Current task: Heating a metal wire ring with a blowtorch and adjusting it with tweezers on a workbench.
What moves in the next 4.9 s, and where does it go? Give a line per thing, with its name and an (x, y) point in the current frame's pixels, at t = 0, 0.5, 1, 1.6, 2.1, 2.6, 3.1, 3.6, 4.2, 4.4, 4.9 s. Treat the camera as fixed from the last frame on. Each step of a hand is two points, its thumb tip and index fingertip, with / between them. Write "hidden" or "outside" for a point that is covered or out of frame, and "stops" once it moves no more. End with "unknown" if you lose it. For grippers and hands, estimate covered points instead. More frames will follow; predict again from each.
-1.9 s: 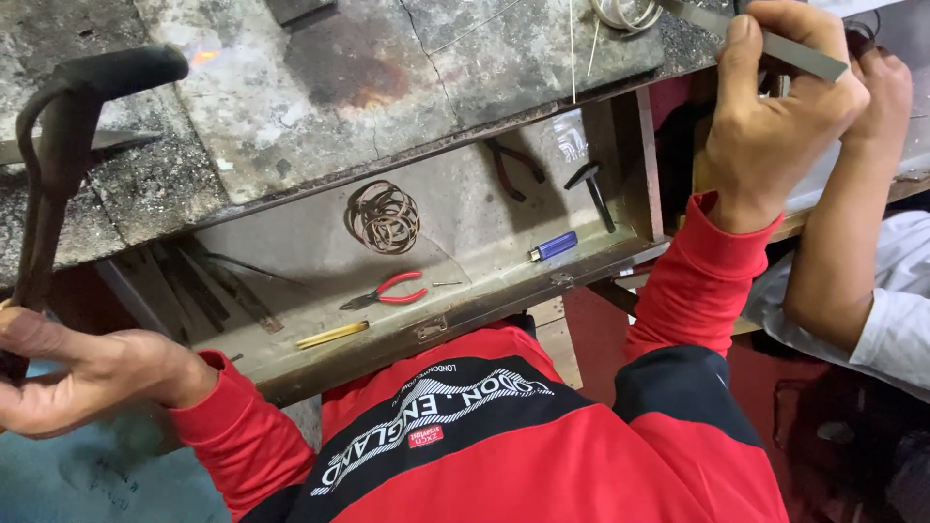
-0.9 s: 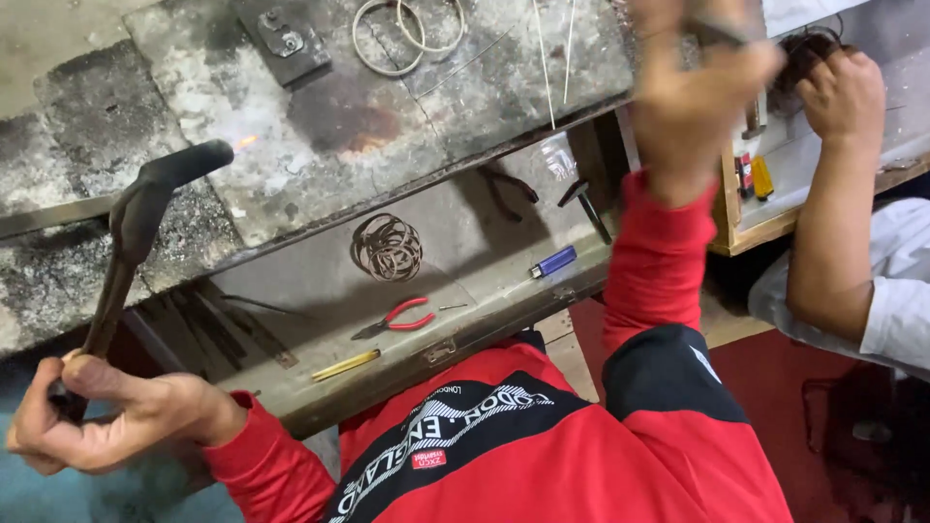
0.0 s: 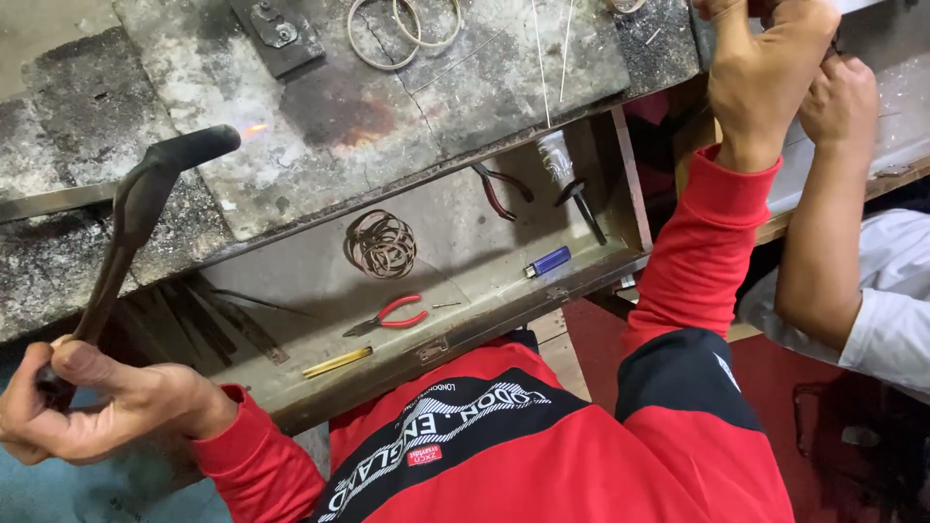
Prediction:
gas blowtorch: (122, 254) (111, 268) (140, 260) (145, 250) (120, 247) (185, 218) (209, 180) (192, 181) (224, 183) (196, 183) (198, 216)
steel tweezers: hidden hidden outside (553, 19) (454, 98) (489, 146) (452, 143) (424, 136) (459, 106) (458, 164) (474, 140)
metal wire ring: hidden hidden hidden (408, 24) (331, 104) (311, 104) stops
bunch of silver wire rings: (625, 3) (520, 17) (399, 33) (380, 22) stops
left hand: (52, 358)/(42, 349) (47, 360)/(33, 352) (58, 357)/(49, 346) (65, 345)/(54, 337) (62, 350)/(47, 336) (135, 324)/(93, 310) (171, 268)/(109, 257) (146, 271)/(93, 261) (176, 260)/(120, 248) (146, 275)/(90, 262) (116, 305)/(99, 295)
right hand: outside/(720, 19) outside/(739, 5) outside (559, 19)/outside (452, 95)/(450, 77) (493, 150)/(496, 135) (462, 150)/(458, 134) (433, 144)/(425, 128) (474, 123)/(465, 102) (457, 173)/(458, 155) (492, 156)/(490, 135)

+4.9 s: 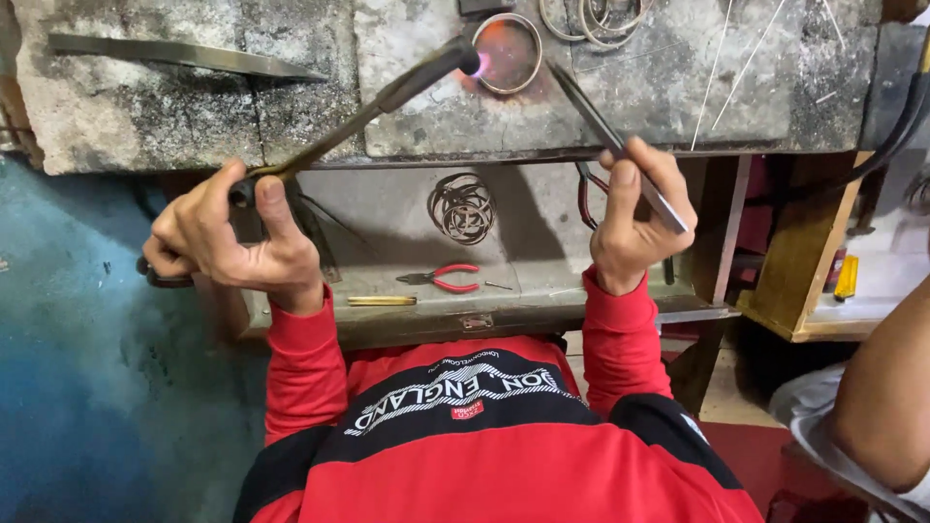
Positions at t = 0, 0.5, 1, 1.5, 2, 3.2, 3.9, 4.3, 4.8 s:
gas blowtorch: (349, 128) (399, 97) (377, 86) (335, 114) (346, 127) (356, 96) (378, 126) (363, 146) (377, 124)
steel tweezers: (616, 145) (609, 113) (615, 117) (613, 126) (579, 167) (568, 169) stops
metal wire ring: (506, 54) (506, 54) (506, 54) (506, 54) (506, 54) (485, 50) (483, 49) (484, 48) (490, 42)
left hand: (262, 183)/(243, 169) (318, 157)/(286, 139) (289, 144)/(258, 127) (242, 175)/(210, 163) (260, 189)/(229, 173) (273, 157)/(245, 139) (288, 176)/(261, 161) (266, 195)/(242, 181) (280, 170)/(253, 154)
right hand: (628, 165)/(633, 145) (622, 131)/(628, 103) (640, 147)/(643, 122) (631, 154)/(635, 134) (582, 177)/(590, 173) (573, 180)/(580, 179) stops

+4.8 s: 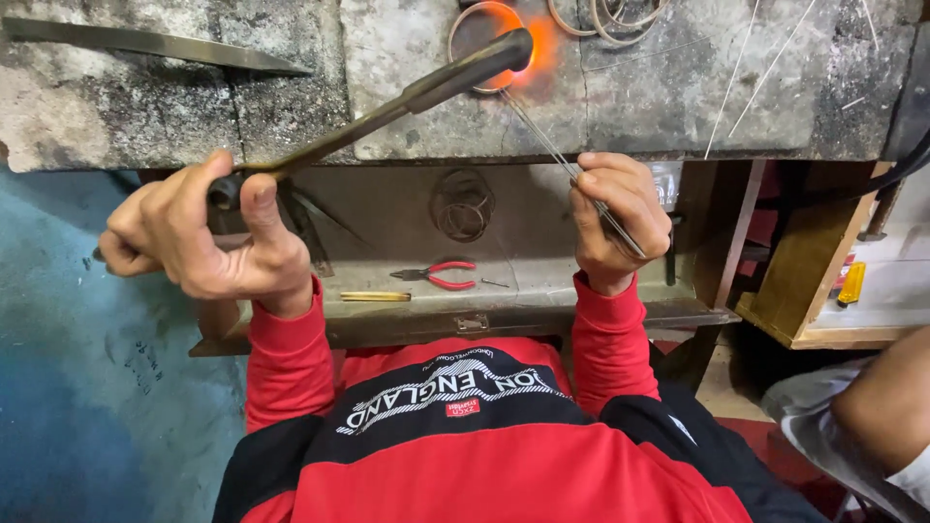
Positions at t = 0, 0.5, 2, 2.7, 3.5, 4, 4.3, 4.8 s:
gas blowtorch: (363, 126) (270, 79) (235, 102) (252, 118) (309, 130) (317, 140) (341, 143) (328, 144)
steel tweezers: (573, 174) (599, 150) (643, 108) (668, 97) (590, 180) (575, 177) stops
metal wire ring: (488, 46) (473, 39) (473, 39) (473, 39) (473, 39) (515, 34) stops
left hand: (255, 182)/(226, 159) (180, 164)/(144, 145) (129, 190)/(103, 173) (149, 194)/(125, 176) (203, 197)/(170, 180) (206, 205)/(179, 184) (222, 196)/(195, 176) (211, 197)/(185, 180)
right hand: (578, 182)/(583, 184) (605, 175)/(617, 157) (635, 117)/(631, 99) (633, 90)/(631, 70) (598, 199)/(603, 192) (582, 197)/(581, 194) stops

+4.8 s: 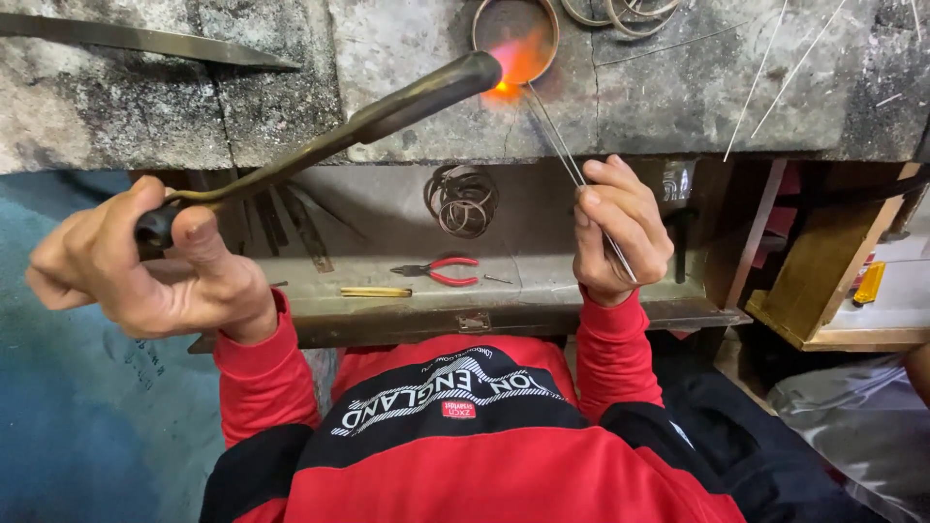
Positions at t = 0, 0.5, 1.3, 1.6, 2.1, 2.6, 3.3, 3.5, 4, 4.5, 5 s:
gas blowtorch: (317, 151) (282, 117) (290, 134) (316, 123) (337, 99) (380, 109) (241, 82) (348, 102) (297, 79) (351, 92) (297, 72)
steel tweezers: (581, 183) (580, 184) (579, 182) (579, 187) (595, 182) (586, 179) (611, 138) (635, 119) (565, 182) stops
left hand: (188, 215)/(163, 192) (160, 203)/(122, 176) (148, 204)/(119, 179) (185, 201)/(149, 170) (203, 183)/(164, 152) (238, 173)/(211, 146) (132, 182)/(104, 146) (203, 176)/(170, 143) (190, 158)/(153, 126) (211, 169)/(185, 135) (193, 146)/(156, 116)
right hand: (587, 202)/(585, 199) (586, 202)/(584, 202) (588, 204)/(583, 200) (586, 213)/(584, 208) (599, 214)/(603, 203) (593, 207)/(594, 198) (612, 159)/(620, 143) (636, 145)/(647, 129) (572, 210)/(573, 205) stops

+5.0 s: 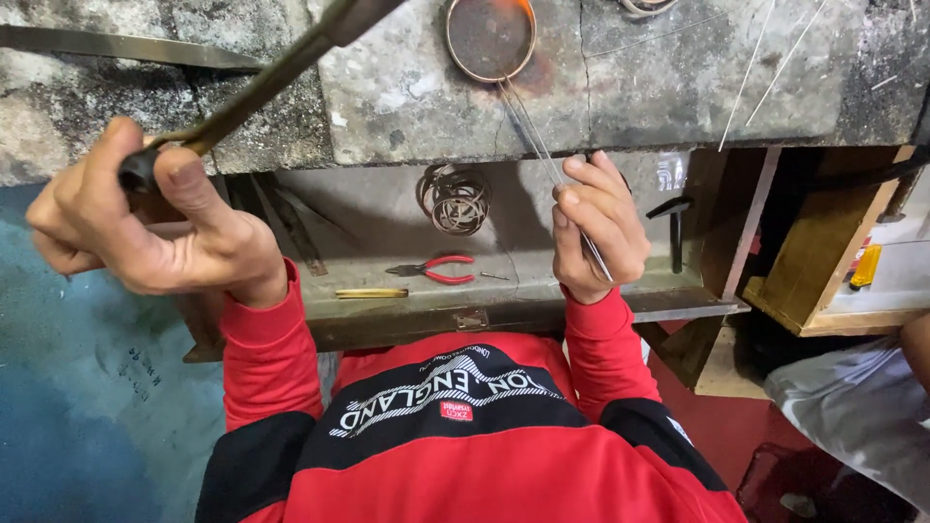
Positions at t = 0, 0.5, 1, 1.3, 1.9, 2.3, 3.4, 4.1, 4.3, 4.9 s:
gas blowtorch: (276, 78) (347, 126) (292, 124) (296, 79) (344, 145) (302, 155) (292, 155) (243, 122) (255, 138) (333, 123)
left hand: (171, 160)/(131, 130) (200, 194)/(175, 164) (153, 204)/(117, 174) (184, 165)/(137, 132) (198, 215)/(164, 182) (153, 237)/(115, 205) (141, 233)/(104, 199) (93, 219)/(57, 188) (105, 225)/(71, 191) (180, 195)/(146, 160)

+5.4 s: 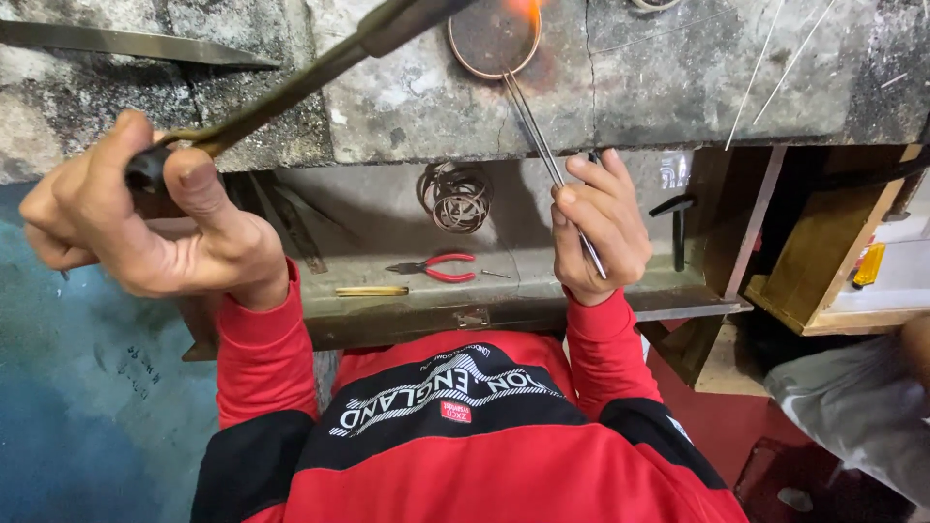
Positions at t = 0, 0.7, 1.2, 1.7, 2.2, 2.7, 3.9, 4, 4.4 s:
gas blowtorch: (308, 81) (306, 78) (358, 111) (352, 141) (313, 156) (255, 136) (275, 74) (248, 70) (361, 100)
left hand: (179, 161)/(146, 127) (189, 159)/(147, 125) (207, 188)/(174, 156) (202, 216)/(170, 182) (165, 236)/(133, 204) (103, 231)/(63, 201) (156, 154)/(114, 115) (148, 147)/(109, 111) (209, 166)/(175, 128)

